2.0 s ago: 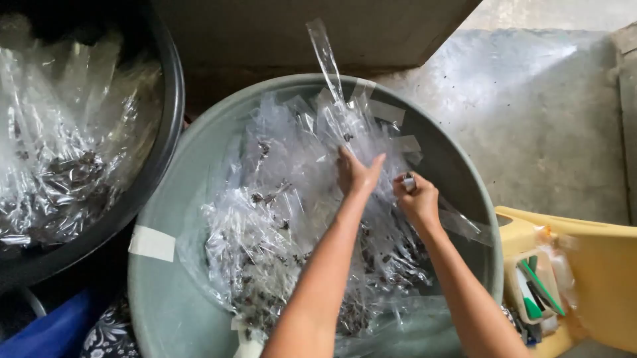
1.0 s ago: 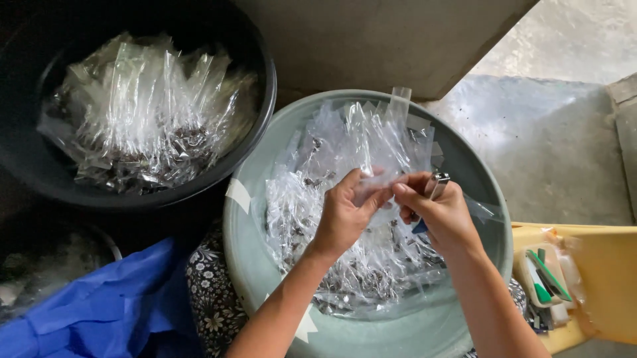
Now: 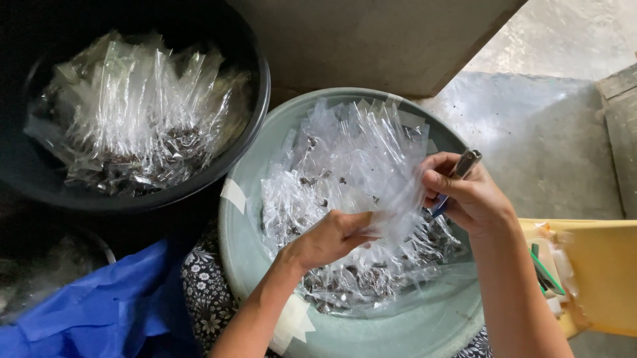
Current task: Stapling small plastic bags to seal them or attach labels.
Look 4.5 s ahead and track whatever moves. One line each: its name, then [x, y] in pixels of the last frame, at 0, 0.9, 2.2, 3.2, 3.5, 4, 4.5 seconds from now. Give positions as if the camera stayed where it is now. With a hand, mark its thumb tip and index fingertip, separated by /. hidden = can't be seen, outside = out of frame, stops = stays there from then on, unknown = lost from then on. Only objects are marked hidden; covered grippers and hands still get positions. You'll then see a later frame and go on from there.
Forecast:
small blue metal stapler: [456, 179] [456, 188] [433, 171] [449, 168] [443, 232] [435, 234] hidden
bunch of clear plastic sachets: [398, 204] [382, 199] [381, 197] [372, 215] [115, 78] [124, 104] [143, 98]
left hand: [367, 237]/[391, 216] [323, 176]/[343, 170] [388, 198]/[392, 216] [344, 251]/[348, 256] [127, 105]/[106, 110] [149, 142]/[101, 114] [217, 150]/[198, 128]
right hand: [425, 176]/[421, 167] [416, 191]/[421, 185] [393, 176]/[401, 172] [457, 138]/[445, 155] [445, 197]/[440, 211] [422, 218]/[420, 225] [403, 203]/[413, 193]

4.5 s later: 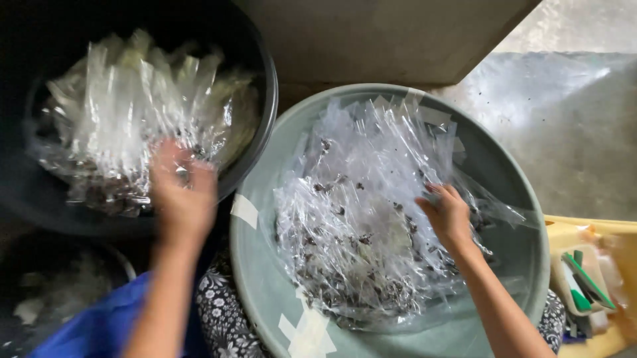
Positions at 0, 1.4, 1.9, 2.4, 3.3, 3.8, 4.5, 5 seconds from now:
small blue metal stapler: hidden [482, 177] [467, 189] [459, 204] [535, 208] [480, 177] [432, 187] [521, 182]
bunch of clear plastic sachets: hidden [413, 186] [399, 210] [405, 225] [457, 207] [424, 200] [394, 217] [168, 116]
left hand: [201, 163]/[175, 141] [418, 196]/[418, 157] [392, 227]/[405, 196] [387, 217]/[399, 225] [357, 119]/[362, 119] [407, 203]/[425, 174] [404, 222]/[397, 239] [167, 162]/[151, 180]
right hand: [416, 200]/[426, 188] [441, 164]/[439, 157] [426, 180]/[424, 169] [413, 223]/[405, 184] [487, 209]/[491, 195] [432, 182]/[437, 174] [430, 153]/[415, 186] [507, 158]/[506, 163]

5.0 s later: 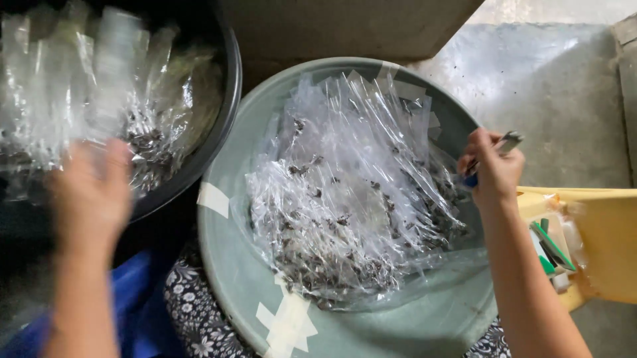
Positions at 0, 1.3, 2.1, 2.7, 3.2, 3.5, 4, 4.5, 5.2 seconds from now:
small blue metal stapler: [494, 156] [460, 173] [441, 152] [457, 171] [475, 174] [542, 184] [473, 178] [421, 184] [380, 183]
bunch of clear plastic sachets: hidden [346, 103] [375, 171] [389, 176] [411, 208] [447, 178] [414, 191] [365, 207] [353, 218]
left hand: [119, 143]/[104, 162] [374, 116]/[378, 111] [376, 191]/[381, 185] [338, 156]/[333, 152] [413, 240]/[416, 239] [341, 183]/[337, 173] [339, 145]/[348, 137] [383, 220]/[388, 215] [358, 233]/[367, 246]
right hand: [480, 132]/[479, 137] [419, 170]/[425, 162] [399, 145]/[401, 137] [407, 176]/[405, 153] [435, 182]/[434, 173] [499, 184]/[508, 165] [426, 182]/[427, 161] [375, 190]/[382, 185] [371, 141]/[367, 180]

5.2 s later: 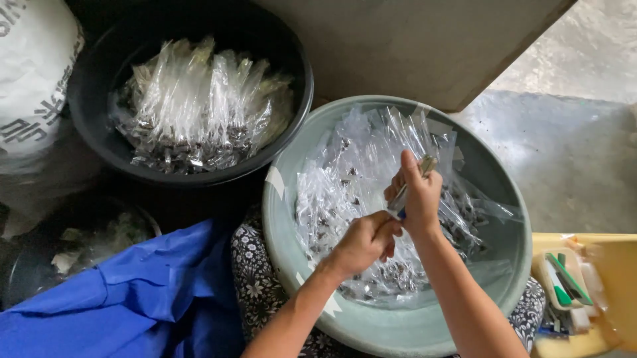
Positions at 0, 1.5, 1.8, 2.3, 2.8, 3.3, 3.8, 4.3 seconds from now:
small blue metal stapler: [414, 185] [494, 191] [459, 167] [493, 195] [482, 192] [477, 192] [474, 175] [456, 187]
bunch of clear plastic sachets: hidden hidden hidden [405, 117] [430, 201] [427, 202] [421, 200] [412, 203]
left hand: [393, 224]/[399, 236] [314, 122]/[308, 117] [441, 153]/[396, 154] [420, 133]/[430, 131] [380, 189]/[374, 195] [379, 163]/[389, 166] [423, 189]/[431, 203] [420, 179]/[423, 208]
right hand: [410, 152]/[403, 183] [472, 189]/[479, 190] [448, 168]/[451, 165] [464, 189]/[466, 186] [448, 196]/[451, 186] [442, 190]/[447, 189] [437, 178]/[437, 170] [424, 200]/[421, 183]

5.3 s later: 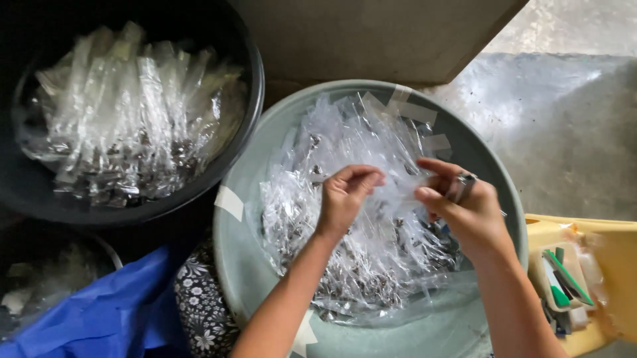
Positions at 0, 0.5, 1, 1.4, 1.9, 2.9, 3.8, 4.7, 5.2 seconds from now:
small blue metal stapler: [459, 190] [459, 185] [400, 191] [479, 177] [430, 182] [492, 177] [471, 186] [436, 195] [435, 188]
bunch of clear plastic sachets: [400, 197] [397, 199] [375, 218] [231, 205] [112, 103] hidden hidden hidden hidden
bunch of clear plastic sachets: hidden hidden hidden hidden hidden [422, 184] [392, 193] [368, 196] [370, 196]
left hand: [378, 176]/[377, 172] [394, 208]/[397, 240] [386, 226]/[387, 246] [244, 211]/[252, 200] [159, 125]/[137, 106] [330, 163]/[330, 167] [382, 189]/[379, 185] [375, 198]/[351, 195] [374, 208]/[363, 205]
right hand: [420, 197]/[423, 166] [416, 177]/[424, 163] [403, 152]/[394, 185] [483, 143]/[467, 164] [413, 185]/[423, 188] [454, 164]/[456, 163] [429, 176]/[433, 170] [391, 203]/[393, 174] [390, 190]/[397, 182]

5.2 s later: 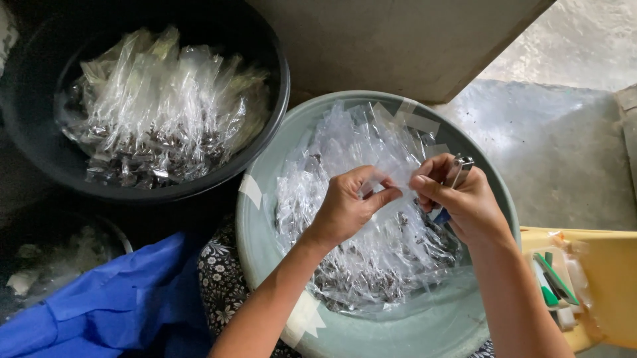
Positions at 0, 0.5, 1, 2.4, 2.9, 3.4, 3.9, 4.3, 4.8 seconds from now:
small blue metal stapler: [453, 181] [458, 182] [536, 200] [461, 187] [442, 179] [415, 212] [396, 236] [360, 272] [453, 220]
bunch of clear plastic sachets: [396, 187] [399, 192] [449, 215] [425, 197] [402, 223] [145, 113] hidden hidden hidden
pile of loose clear plastic sachets: [366, 209] [366, 209] [366, 209] [366, 209] [366, 209] [366, 209] [344, 207] [345, 204] [354, 207]
left hand: [402, 195]/[392, 193] [400, 193]/[400, 197] [416, 245]/[409, 248] [419, 206]/[420, 236] [396, 242]/[389, 258] [150, 148]/[121, 134] [313, 217]/[287, 181] [346, 222]/[317, 210] [360, 184]/[338, 175]
right hand: [414, 182]/[419, 177] [420, 190]/[424, 179] [493, 202]/[497, 188] [436, 163]/[440, 153] [439, 149]/[431, 177] [444, 209]/[452, 195] [378, 232]/[385, 220] [337, 261]/[335, 242] [431, 226]/[429, 222]

